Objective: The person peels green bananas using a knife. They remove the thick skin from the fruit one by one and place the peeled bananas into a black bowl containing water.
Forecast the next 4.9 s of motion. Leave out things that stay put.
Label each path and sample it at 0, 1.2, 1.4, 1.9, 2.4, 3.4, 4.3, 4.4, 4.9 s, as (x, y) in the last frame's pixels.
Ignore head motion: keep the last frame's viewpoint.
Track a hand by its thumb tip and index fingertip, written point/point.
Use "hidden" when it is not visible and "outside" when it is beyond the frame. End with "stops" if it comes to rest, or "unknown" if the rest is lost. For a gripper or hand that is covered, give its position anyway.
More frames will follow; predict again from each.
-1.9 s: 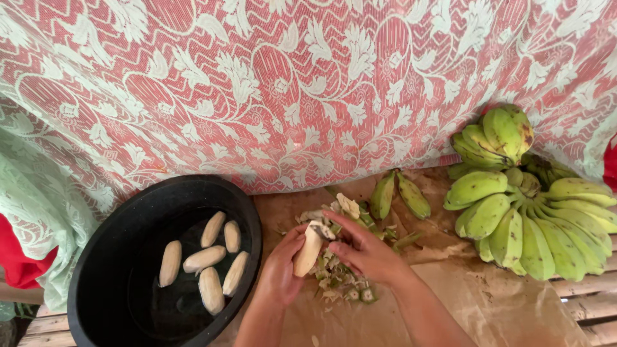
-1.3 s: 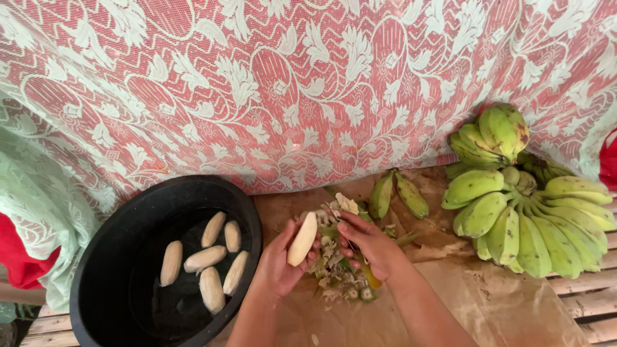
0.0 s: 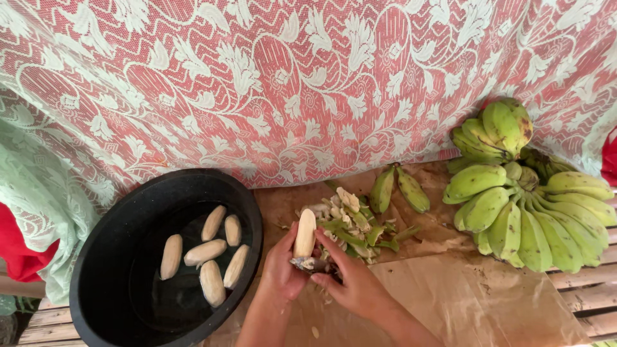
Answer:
peeled pale banana: (305, 236) (308, 250) (308, 253) (313, 262) (311, 265) (213, 244) (223, 264) stops
knife with yellow handle: (326, 268) (332, 251) (338, 249) (362, 269) (362, 274) (385, 192) (408, 200) (405, 202) (441, 231)
short yellowish-green banana: (382, 191) (382, 191) (382, 191) (382, 191) (382, 191) (382, 191) (356, 186) (344, 187) (299, 182)
spotted green banana: (413, 191) (413, 191) (413, 191) (413, 191) (413, 191) (412, 188) (386, 184) (384, 188) (407, 204)
left hand: (293, 226)/(311, 226) (298, 235)/(313, 233) (299, 236)/(315, 234) (304, 242)/(320, 240) (306, 243)/(318, 246) (213, 233)/(202, 224) (332, 214)/(317, 187) (353, 200)/(337, 174) (314, 185)/(292, 167)
right hand: (313, 278)/(318, 231) (321, 262)/(323, 219) (325, 259)/(330, 215) (343, 252)/(327, 240) (340, 255)/(326, 241) (373, 199)/(385, 188) (400, 182)/(383, 189) (400, 184)/(373, 201) (413, 207)/(411, 202)

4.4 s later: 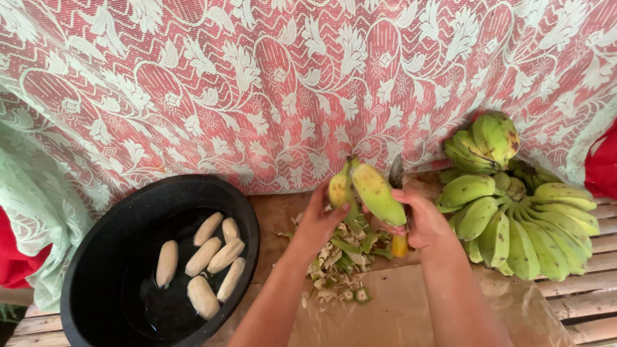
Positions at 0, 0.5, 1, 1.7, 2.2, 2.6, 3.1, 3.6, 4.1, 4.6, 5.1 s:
knife with yellow handle: (398, 207) (433, 236) (359, 250) (353, 258) (364, 241) (352, 234) (333, 237) (345, 259) (347, 242) (337, 266) (349, 268)
short yellowish-green banana: (340, 190) (296, 186) (307, 236) (308, 237) (290, 240) (294, 210) (304, 220) (293, 222) (295, 219) (300, 221) (304, 221)
spotted green banana: (378, 194) (400, 210) (380, 222) stops
left hand: (347, 206)/(332, 180) (310, 191)/(288, 173) (305, 220)/(317, 210) (317, 243)/(315, 225) (292, 232)/(295, 217) (287, 207)/(291, 197) (298, 218)/(307, 215) (283, 221)/(296, 213) (285, 214)/(295, 204) (290, 216)/(302, 211) (295, 219)/(304, 213)
right hand: (393, 190)/(367, 207) (406, 213)/(404, 208) (339, 233)/(336, 210) (337, 225)/(341, 235) (356, 199)/(349, 206) (337, 216)/(340, 228) (325, 232)/(329, 212) (336, 224)/(328, 221) (340, 216)/(339, 202) (322, 248)/(320, 217) (336, 240)/(327, 222)

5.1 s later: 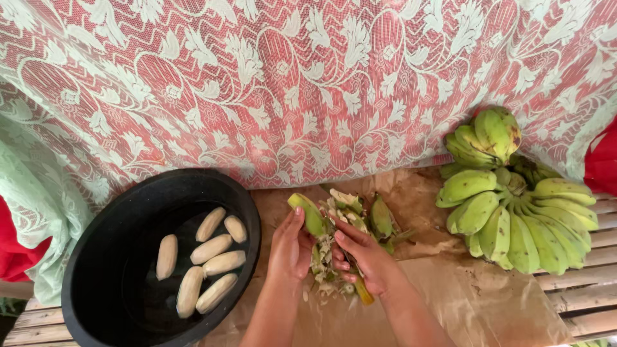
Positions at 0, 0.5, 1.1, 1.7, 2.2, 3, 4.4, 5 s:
knife with yellow handle: (350, 262) (343, 267) (349, 271) (353, 267) (344, 269) (348, 272) (331, 252) (344, 264)
short yellowish-green banana: (308, 214) (308, 218) (310, 220) (310, 223) (311, 227) (313, 231) (298, 218) (298, 218)
left hand: (297, 213)/(306, 208) (303, 216)/(309, 206) (306, 215)/(312, 205) (305, 223)/(307, 207) (311, 230)/(308, 210) (313, 233)/(310, 210) (282, 218)/(295, 203) (286, 217)/(296, 202)
right hand: (338, 235)/(328, 217) (329, 241)/(324, 220) (332, 245)/(325, 221) (336, 237)/(330, 221) (330, 240)/(323, 219) (331, 241)/(325, 222) (314, 253)/(316, 215) (325, 245)/(325, 219)

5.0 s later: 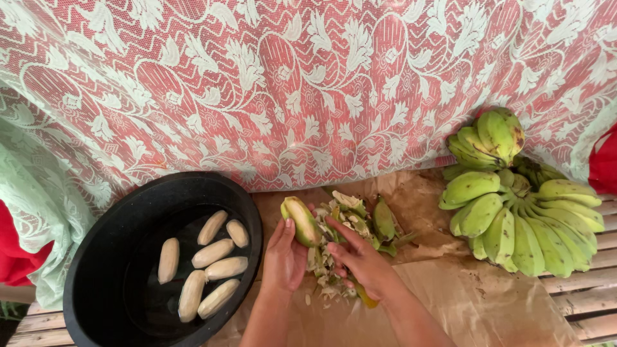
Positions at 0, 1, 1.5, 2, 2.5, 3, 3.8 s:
knife with yellow handle: (347, 267) (346, 270) (355, 271) (364, 261) (347, 264) (342, 266) (349, 264)
short yellowish-green banana: (301, 221) (307, 225) (313, 233) (315, 233) stops
left hand: (288, 220)/(298, 204) (304, 228)/(306, 209) (313, 240)/(311, 210) (312, 231)/(313, 210) (312, 229)/(313, 216) (319, 238)/(312, 221) (320, 236)/(317, 223)
right hand: (328, 248)/(328, 221) (330, 243)/(324, 227) (340, 242)/(328, 231) (344, 236)/(334, 223) (328, 243)/(329, 214) (327, 236)/(324, 219) (335, 234)/(329, 219)

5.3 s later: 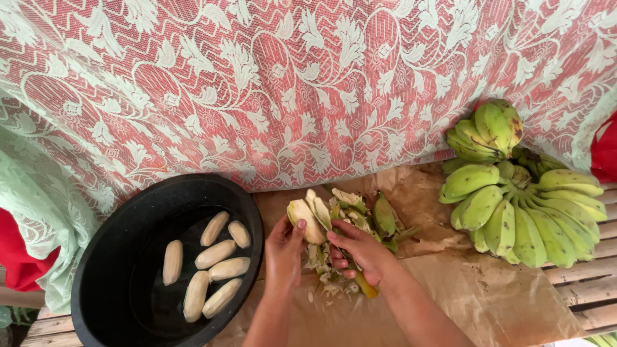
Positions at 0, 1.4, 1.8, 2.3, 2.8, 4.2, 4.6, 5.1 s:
knife with yellow handle: (351, 262) (338, 257) (354, 264) (352, 266) (348, 272) (356, 244) (346, 268) (337, 266)
short yellowish-green banana: (306, 222) (304, 216) (302, 219) (315, 229) (310, 230) (294, 227) (295, 222) (301, 224)
left hand: (301, 221)/(300, 211) (290, 220)/(296, 210) (286, 222)/(295, 210) (298, 229)/(307, 218) (296, 229)/(306, 218) (282, 225)/(292, 208) (288, 221)/(293, 205) (295, 226)/(304, 212)
right hand: (331, 234)/(330, 221) (324, 247)/(326, 216) (337, 233)/(329, 226) (335, 234)/(334, 232) (331, 249)/(334, 232) (353, 218)/(337, 213) (323, 250)/(323, 221) (321, 252)/(317, 226)

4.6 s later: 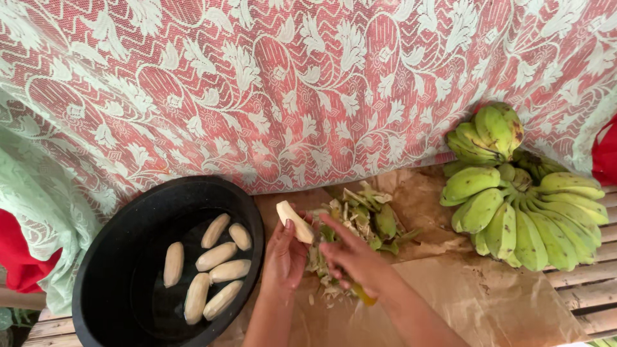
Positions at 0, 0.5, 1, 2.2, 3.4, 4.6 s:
knife with yellow handle: (346, 268) (337, 266) (344, 275) (352, 263) (373, 239) (342, 269)
short yellowish-green banana: (295, 222) (301, 224) (304, 227) (310, 231) (294, 218) (302, 227)
left hand: (288, 221)/(294, 205) (295, 226)/(304, 212) (303, 229)/(305, 209) (308, 234)/(309, 211) (283, 223)/(290, 204) (303, 229)/(297, 210)
right hand: (323, 250)/(323, 221) (321, 252)/(317, 226) (325, 253)/(316, 229) (334, 241)/(324, 225) (348, 217)/(357, 189) (321, 249)/(320, 225)

